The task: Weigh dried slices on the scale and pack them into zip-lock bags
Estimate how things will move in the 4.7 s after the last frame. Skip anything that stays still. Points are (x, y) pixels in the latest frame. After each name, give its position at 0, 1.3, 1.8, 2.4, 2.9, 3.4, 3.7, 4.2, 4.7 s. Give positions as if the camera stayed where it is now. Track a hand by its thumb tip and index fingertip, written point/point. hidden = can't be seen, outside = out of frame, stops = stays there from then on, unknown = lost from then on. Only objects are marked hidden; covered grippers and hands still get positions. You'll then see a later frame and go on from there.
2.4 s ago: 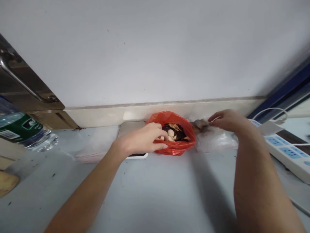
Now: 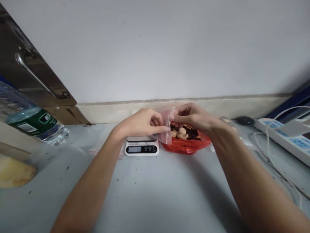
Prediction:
clear zip-lock bag: (162, 126) (167, 112) (178, 106) (185, 88) (142, 102) (99, 115) (104, 140) (106, 143) (107, 142)
left hand: (170, 130)/(162, 134) (155, 97)/(156, 102) (168, 101)/(164, 96) (163, 84)/(163, 78) (132, 94)/(127, 107) (92, 117)/(87, 122) (103, 133)/(94, 133) (115, 138)/(122, 131) (116, 136)/(121, 127)
right hand: (165, 123)/(174, 125) (166, 127)/(162, 102) (208, 124)/(207, 132) (189, 114)/(186, 114) (159, 110)/(163, 105) (116, 116)/(112, 117) (107, 154)/(110, 156) (112, 156)/(114, 159) (147, 130)/(147, 137)

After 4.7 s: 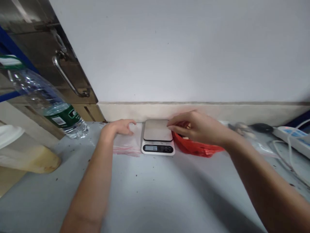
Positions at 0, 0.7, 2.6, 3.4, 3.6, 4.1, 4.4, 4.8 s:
clear zip-lock bag: (249, 137) (249, 137) hidden (181, 116) (176, 121) (173, 128) (172, 129) (175, 118)
left hand: (134, 133)/(137, 126) (182, 128)/(180, 124) (202, 113)/(199, 96) (167, 99)/(161, 90) (169, 109)/(165, 107) (185, 126)/(180, 133) (176, 128)/(178, 135) (169, 114)/(170, 120)
right hand: (170, 128)/(168, 136) (195, 136)/(188, 129) unknown

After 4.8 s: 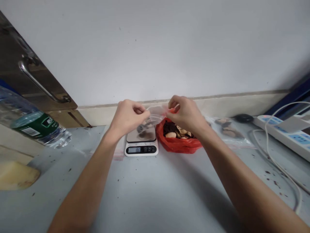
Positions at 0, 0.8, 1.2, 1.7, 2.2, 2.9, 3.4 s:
clear zip-lock bag: (152, 118) (178, 109) (196, 105) (206, 92) (169, 99) (91, 140) (103, 144)
left hand: (145, 115)/(146, 122) (152, 101)/(149, 94) (171, 95)/(171, 94) (182, 77)/(186, 76) (155, 92)/(146, 103) (97, 124)/(90, 128) (117, 141)/(121, 135)
right hand: (168, 115)/(168, 116) (190, 125)/(181, 117) (203, 120)/(200, 116) (192, 122)/(187, 118) (174, 112)/(183, 111) (113, 140)/(112, 145) (114, 156)/(114, 159)

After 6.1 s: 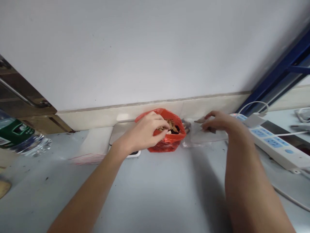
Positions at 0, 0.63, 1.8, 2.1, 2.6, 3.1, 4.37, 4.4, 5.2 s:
clear zip-lock bag: (207, 131) (156, 127) (133, 125) (125, 129) (122, 126) (122, 131) (114, 135) (115, 135) (129, 108)
left hand: (166, 130)/(169, 134) (149, 105)/(147, 103) (127, 114)/(122, 113) (135, 129)/(135, 137) (130, 127)/(132, 134) (136, 128)/(135, 135) (129, 129)/(130, 137) (129, 128)/(129, 136) (125, 101)/(127, 96)
right hand: (200, 128)/(203, 121) (156, 120)/(162, 105) (144, 125)/(153, 126) (130, 124)/(145, 127) (135, 126)/(143, 127) (126, 125)/(141, 128) (129, 128)/(140, 131) (131, 128)/(143, 131) (139, 124)/(139, 92)

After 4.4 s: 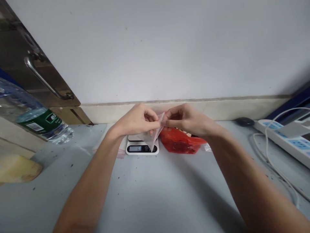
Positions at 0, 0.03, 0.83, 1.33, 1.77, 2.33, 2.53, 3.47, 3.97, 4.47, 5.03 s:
clear zip-lock bag: (153, 131) (154, 131) (170, 103) (185, 110) (199, 92) (137, 110) (105, 104) (104, 141) (112, 141) (112, 141) hidden
clear zip-lock bag: (221, 140) (221, 140) (221, 140) (221, 140) (221, 140) (221, 140) (221, 140) (221, 140) (221, 140) (231, 123) (183, 126)
left hand: (155, 126)/(156, 134) (155, 125)/(155, 133) (152, 97)/(152, 91) (164, 96)/(158, 87) (173, 87)/(165, 78) (125, 92)/(122, 98) (101, 107)/(101, 113) (122, 142)/(125, 126) (149, 121)/(150, 114) (179, 122)/(180, 122) (172, 107)/(164, 105)
right hand: (159, 125)/(168, 129) (159, 125)/(171, 129) (168, 122)/(167, 88) (207, 128)/(213, 133) (190, 112)/(190, 111) (158, 106)/(165, 108) (135, 98)/(133, 100) (114, 164)/(109, 166) (212, 111)/(216, 113) (226, 119)/(234, 123) (183, 118)/(185, 111)

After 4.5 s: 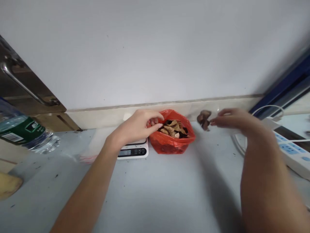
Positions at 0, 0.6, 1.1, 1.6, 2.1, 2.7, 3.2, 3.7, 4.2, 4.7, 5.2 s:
clear zip-lock bag: (213, 123) (168, 128) (146, 126) (143, 130) (147, 123) (157, 109) (163, 97) (165, 95) (159, 109) (129, 109) (104, 143)
left hand: (163, 125)/(165, 125) (155, 111)/(149, 109) (137, 115)/(131, 111) (142, 132)/(143, 141) (142, 117)/(144, 123) (139, 99)/(136, 95) (155, 93)/(156, 92) (150, 94)/(150, 88) (147, 101)/(142, 105) (102, 109)/(100, 121) (98, 134)/(93, 136)
right hand: (208, 119)/(214, 123) (166, 121)/(168, 114) (155, 126)/(163, 127) (144, 130)/(155, 131) (157, 120)/(152, 123) (169, 124)/(161, 110) (177, 122)/(176, 107) (176, 104)/(182, 106) (169, 105)/(179, 108) (134, 102)/(134, 103) (96, 164)/(93, 167)

